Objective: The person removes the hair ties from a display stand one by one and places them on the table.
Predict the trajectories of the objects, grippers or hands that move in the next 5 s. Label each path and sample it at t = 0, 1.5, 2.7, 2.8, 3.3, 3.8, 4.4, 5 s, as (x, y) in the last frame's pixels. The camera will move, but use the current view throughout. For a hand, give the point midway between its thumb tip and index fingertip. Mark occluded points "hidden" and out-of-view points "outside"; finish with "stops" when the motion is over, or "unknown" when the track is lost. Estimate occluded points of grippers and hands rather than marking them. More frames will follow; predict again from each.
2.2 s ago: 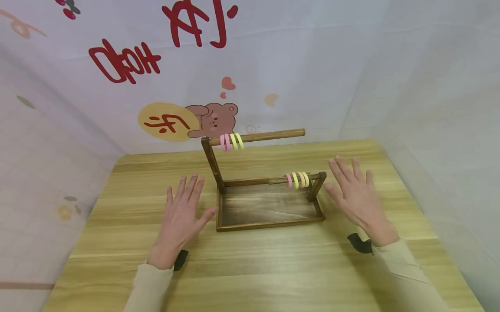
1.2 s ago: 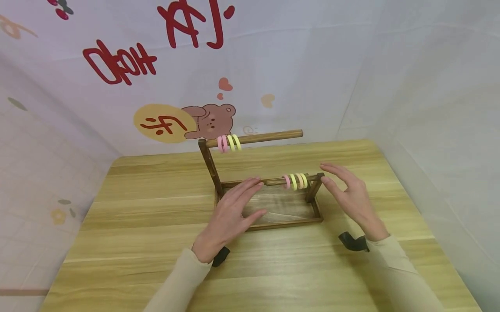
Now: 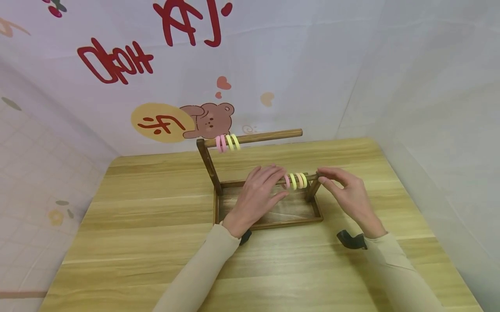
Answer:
pink hair tie: (287, 181) (275, 183) (253, 191) (252, 192) (247, 203) (243, 215) (239, 232) hidden
left hand: (288, 184) (279, 183) (256, 190) (255, 192) (251, 202) (245, 215) (241, 234) (232, 248)

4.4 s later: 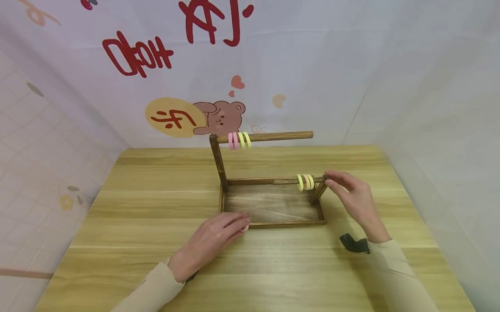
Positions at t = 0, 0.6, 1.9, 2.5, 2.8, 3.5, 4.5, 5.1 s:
pink hair tie: (245, 228) hidden (223, 254) hidden hidden hidden hidden hidden
left hand: (246, 231) (237, 243) (228, 258) (238, 259) (248, 254) (269, 236) (298, 202) (300, 186)

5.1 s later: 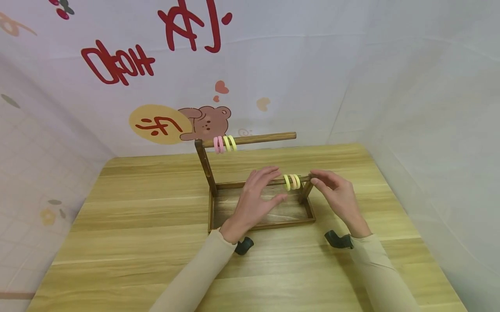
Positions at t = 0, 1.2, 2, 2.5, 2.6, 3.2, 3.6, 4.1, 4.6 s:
yellow hair tie: (287, 182) (287, 182) (287, 184) (285, 183) (284, 183) (277, 183) (273, 184) (267, 183) (260, 185)
left hand: (286, 186) (291, 184) (291, 186) (289, 185) (288, 185) (281, 184) (277, 184) (272, 185) (264, 187)

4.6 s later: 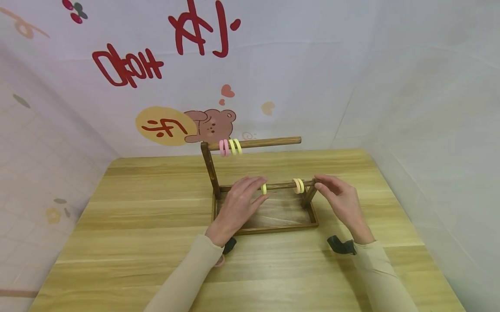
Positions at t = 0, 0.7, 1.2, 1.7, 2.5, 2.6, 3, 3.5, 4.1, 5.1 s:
yellow hair tie: (264, 188) (256, 196) (252, 199) (249, 204) (240, 213) (240, 213) (236, 220) (237, 231) (240, 247) (238, 257)
left hand: (269, 190) (261, 197) (256, 200) (253, 206) (247, 213) (246, 214) (243, 221) (243, 233) (243, 249) (243, 261)

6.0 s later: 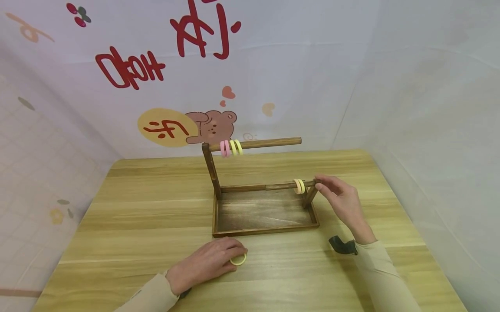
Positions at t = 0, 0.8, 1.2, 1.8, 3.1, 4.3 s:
left hand: (242, 263) (243, 266) (247, 269) (258, 268) (283, 239) (293, 189)

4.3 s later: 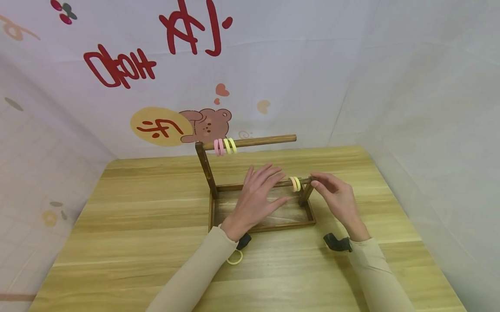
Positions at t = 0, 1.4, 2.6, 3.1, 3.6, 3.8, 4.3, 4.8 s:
peach hair tie: (294, 184) (295, 185) (287, 186) (280, 184) (272, 184) (270, 184) (267, 185) (263, 185)
left hand: (289, 188) (298, 187) (290, 187) (283, 187) (274, 186) (273, 185) (271, 186) (266, 186)

